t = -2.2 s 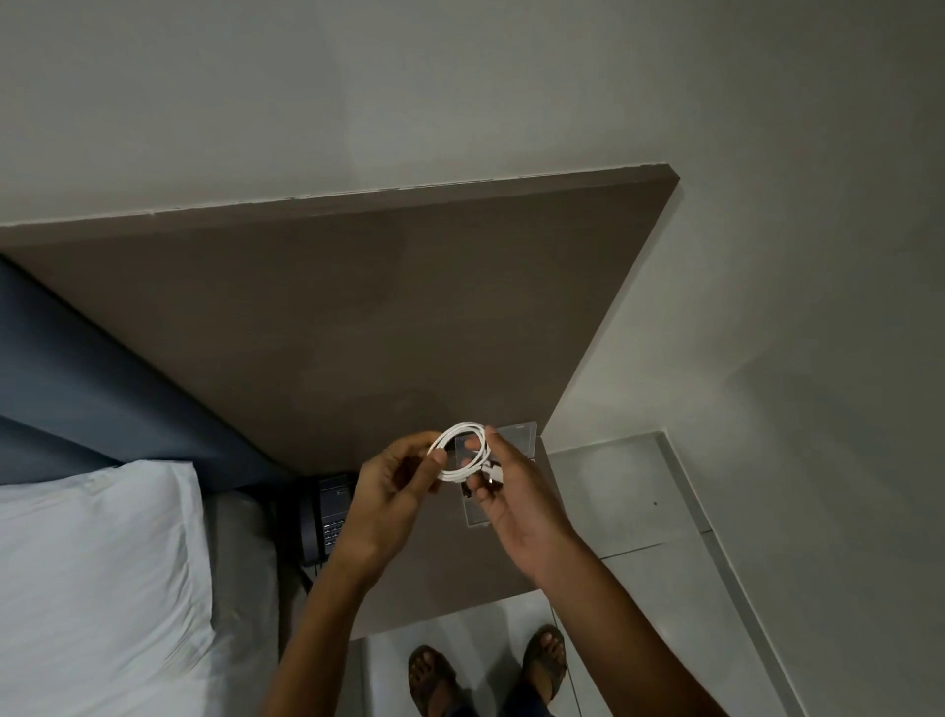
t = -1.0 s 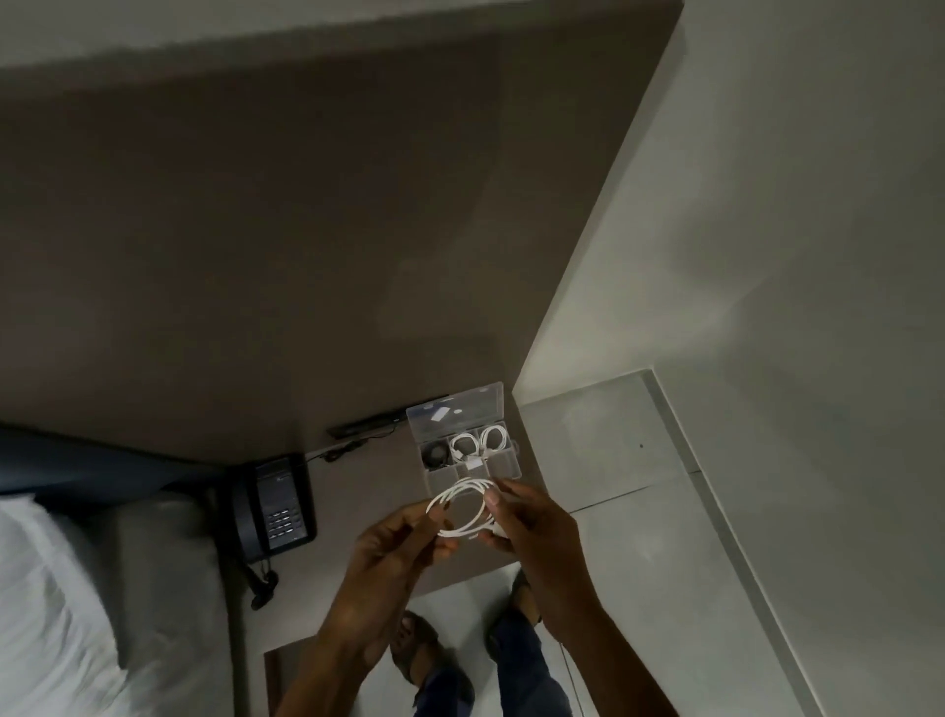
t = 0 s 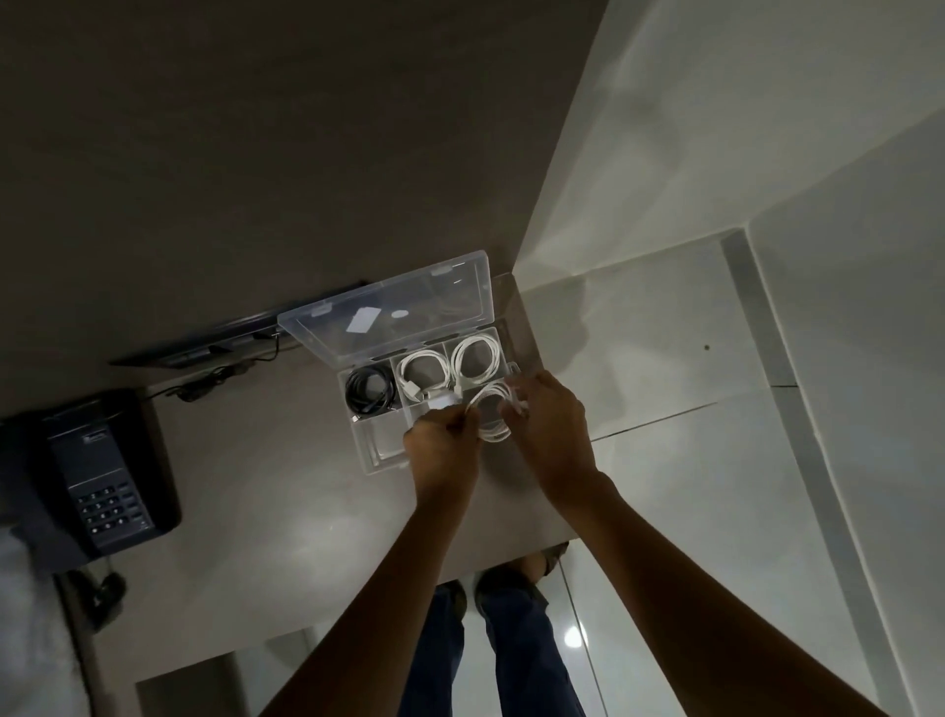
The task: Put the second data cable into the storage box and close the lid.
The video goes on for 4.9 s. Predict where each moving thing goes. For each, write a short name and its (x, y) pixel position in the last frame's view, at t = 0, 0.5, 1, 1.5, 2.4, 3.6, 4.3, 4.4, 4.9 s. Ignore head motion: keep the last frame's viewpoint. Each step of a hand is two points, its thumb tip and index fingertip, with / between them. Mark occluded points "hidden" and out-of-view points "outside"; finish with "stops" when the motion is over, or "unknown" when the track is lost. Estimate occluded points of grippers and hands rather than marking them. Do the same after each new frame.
left hand: (470, 406)/(481, 429) (469, 395)/(474, 396) (472, 395)/(477, 407) (468, 395)/(471, 399) (468, 408)/(469, 421) (461, 403)/(463, 397) (467, 424)/(463, 409) (479, 428)/(465, 407) (483, 424)/(467, 407)
right hand: (506, 399)/(507, 381) (504, 421)/(517, 401) (520, 440)/(524, 408) (529, 418)/(525, 392) (503, 408)/(520, 399) (503, 439)/(511, 435) (497, 397)/(510, 381) (500, 401)/(511, 387) (504, 404)/(508, 390)

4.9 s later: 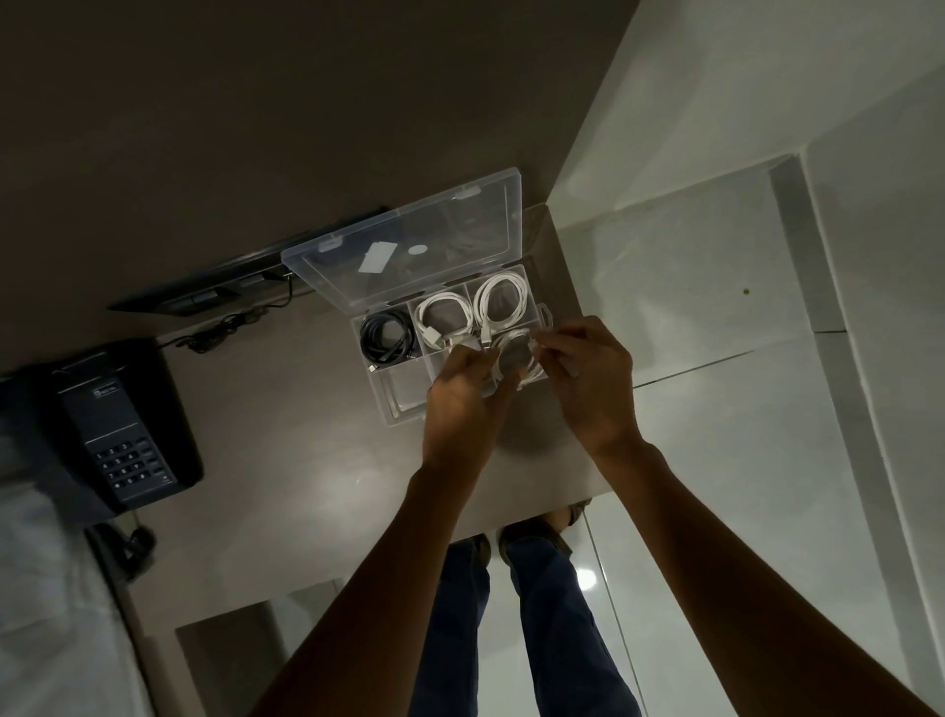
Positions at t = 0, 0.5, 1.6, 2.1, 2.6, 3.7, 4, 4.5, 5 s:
left hand: (519, 370)/(500, 352) (483, 330)/(485, 345) (498, 301)/(482, 305) (503, 312)/(486, 332) (423, 235)/(385, 208) (439, 419)/(470, 374) (428, 412)/(458, 364) (432, 414)/(455, 370) (431, 414)/(446, 366)
right hand: (540, 348)/(544, 333) (533, 338)/(557, 333) (536, 341)/(551, 345) (539, 359)/(558, 351) (552, 356)/(557, 358) (545, 375)/(547, 355) (548, 368)/(553, 351) (539, 369)/(537, 342) (529, 396)/(539, 347)

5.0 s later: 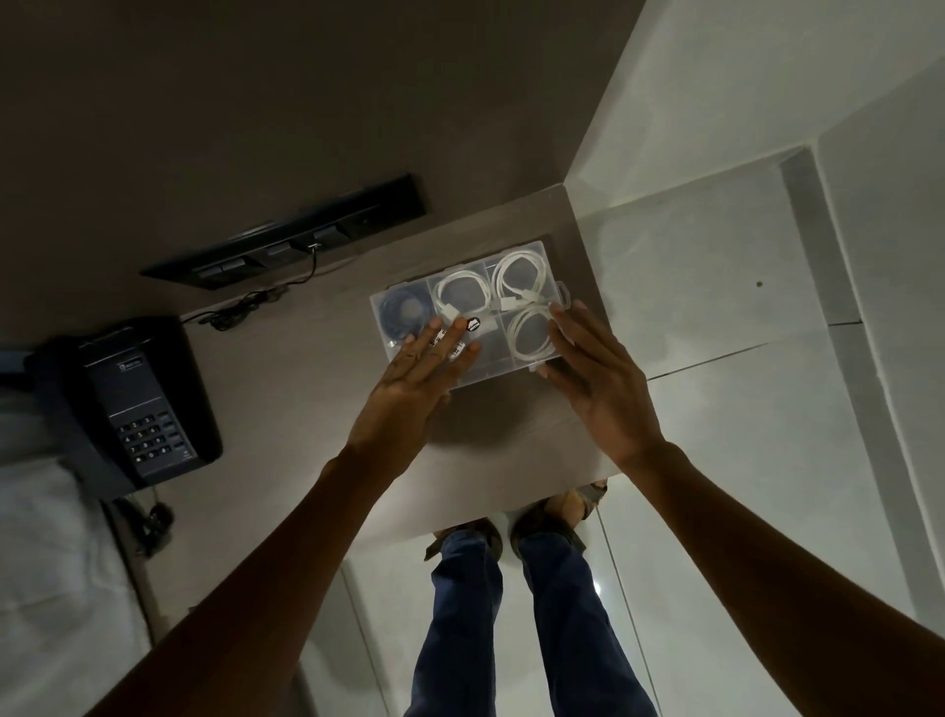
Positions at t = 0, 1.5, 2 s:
left hand: (449, 389)/(465, 339) (461, 374)/(465, 309) (456, 368)/(465, 303)
right hand: (546, 373)/(557, 322) (537, 360)/(542, 312) (528, 355)/(544, 301)

